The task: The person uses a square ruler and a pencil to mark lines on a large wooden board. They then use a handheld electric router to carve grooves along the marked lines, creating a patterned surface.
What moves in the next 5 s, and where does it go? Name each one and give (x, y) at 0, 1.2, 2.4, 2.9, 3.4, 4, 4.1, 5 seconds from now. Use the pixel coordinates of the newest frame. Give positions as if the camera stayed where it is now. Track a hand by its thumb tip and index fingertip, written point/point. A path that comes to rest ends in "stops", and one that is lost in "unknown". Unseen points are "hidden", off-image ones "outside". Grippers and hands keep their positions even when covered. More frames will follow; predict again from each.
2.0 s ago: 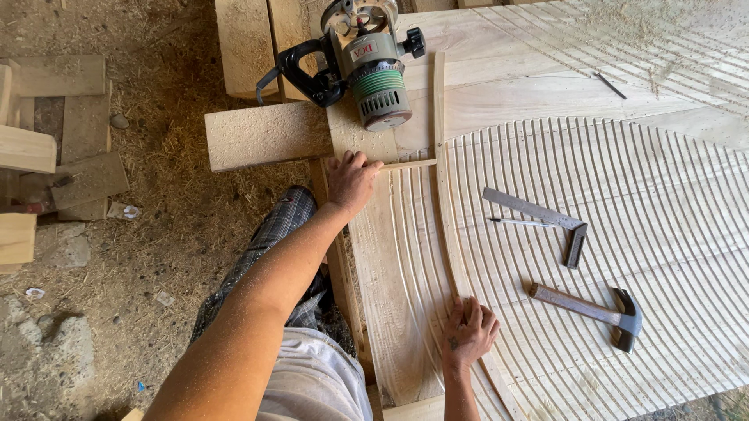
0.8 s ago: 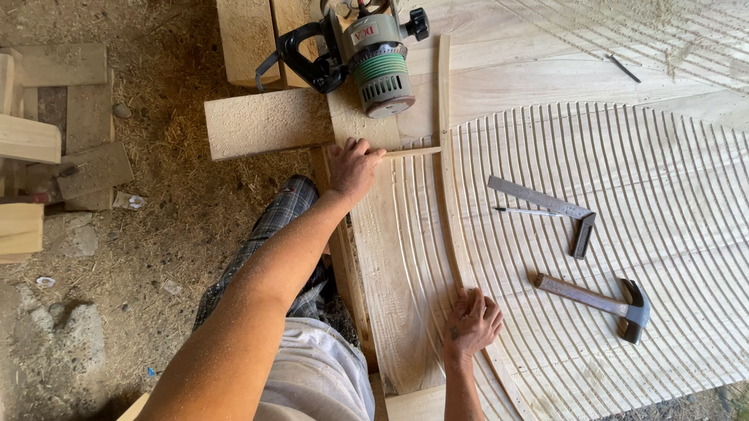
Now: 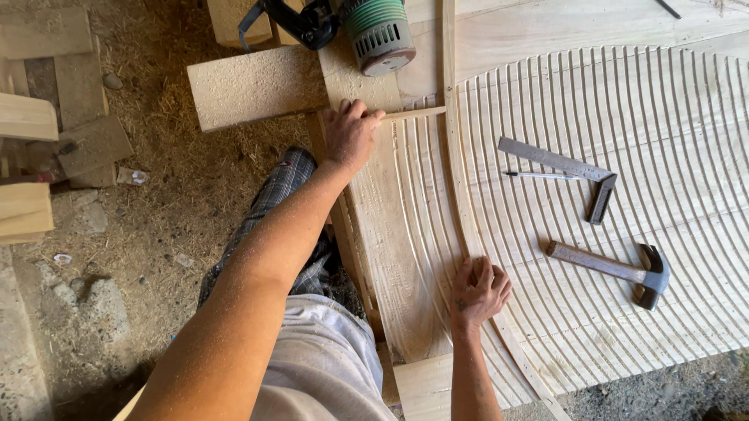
short wooden stick: (410, 115) (403, 104) (406, 98) stops
white pen with black tip: (543, 175) (543, 175) (446, 164) (415, 157) (412, 139) (408, 132) stops
left hand: (373, 127)/(383, 113) (368, 113)/(379, 100) (366, 111)/(380, 96) (365, 108)/(377, 93) stops
right hand: (469, 261)/(484, 258) (546, 190)/(536, 171) (437, 149)/(434, 146) (410, 157)/(406, 149) (405, 132)/(407, 120) (402, 126)/(404, 115) stops

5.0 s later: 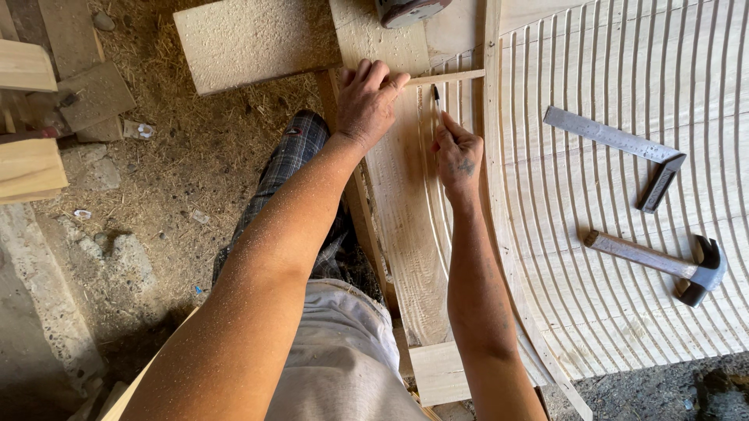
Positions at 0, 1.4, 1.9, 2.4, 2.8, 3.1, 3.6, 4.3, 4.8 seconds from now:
short wooden stick: (441, 78) (443, 80) (443, 82) (406, 100) (400, 101) (401, 105) (401, 105) (418, 102) (419, 101)
white pen with black tip: (439, 113) (448, 115) (462, 124) (449, 278) (447, 297) (549, 262) (576, 191) (579, 198) (578, 197)
left hand: (394, 90)/(411, 71) (395, 92)/(415, 69) (395, 96)/(415, 76) (374, 101)/(380, 92) (366, 104)/(374, 91) (362, 111)/(374, 96) (360, 113)/(375, 91) (375, 112)/(389, 90) (374, 114)/(388, 90)
right hand: (437, 119)/(440, 102) (446, 118)/(449, 100) (461, 138)/(457, 120) (444, 282)/(443, 276) (443, 306)/(447, 298) (547, 274)/(557, 265) (579, 204)/(585, 190) (581, 209)/(588, 199) (579, 210)/(588, 199)

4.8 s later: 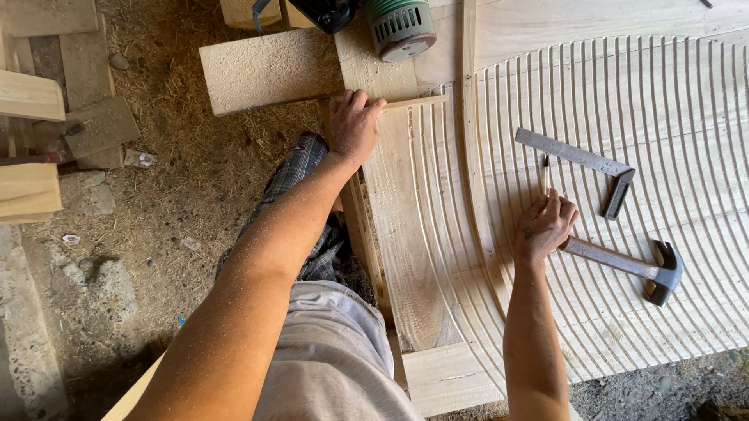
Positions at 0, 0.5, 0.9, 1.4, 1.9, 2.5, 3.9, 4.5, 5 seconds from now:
right hand: (547, 193)/(553, 185) (546, 190)/(552, 183) (549, 189)/(553, 183) (548, 190)/(553, 185) (549, 191)/(552, 186) (551, 194)/(554, 189) (550, 194)/(554, 189) (515, 221)/(528, 213) (489, 270)/(500, 257)

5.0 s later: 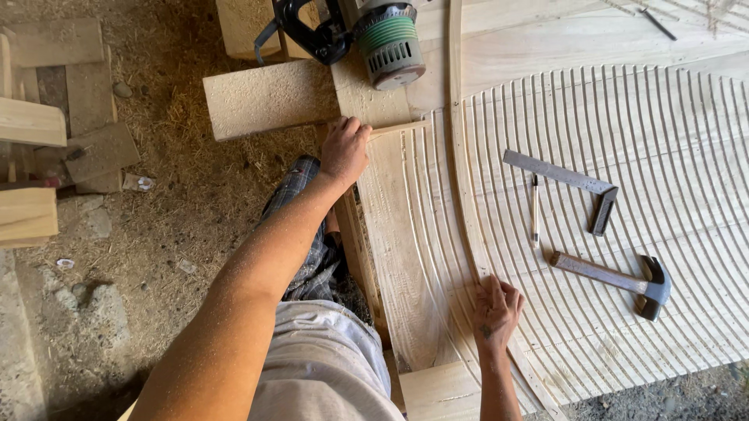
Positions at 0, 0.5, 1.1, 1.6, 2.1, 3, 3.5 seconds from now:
short wooden stick: (394, 129) (393, 128) (393, 130) (405, 128) (406, 127) (409, 128) (436, 132)
left hand: (362, 143)/(368, 123) (360, 145)/(367, 122) (362, 146)/(367, 123) (370, 146)/(376, 124) (371, 145)/(377, 123) (373, 144)/(380, 123) (409, 149)/(410, 145)

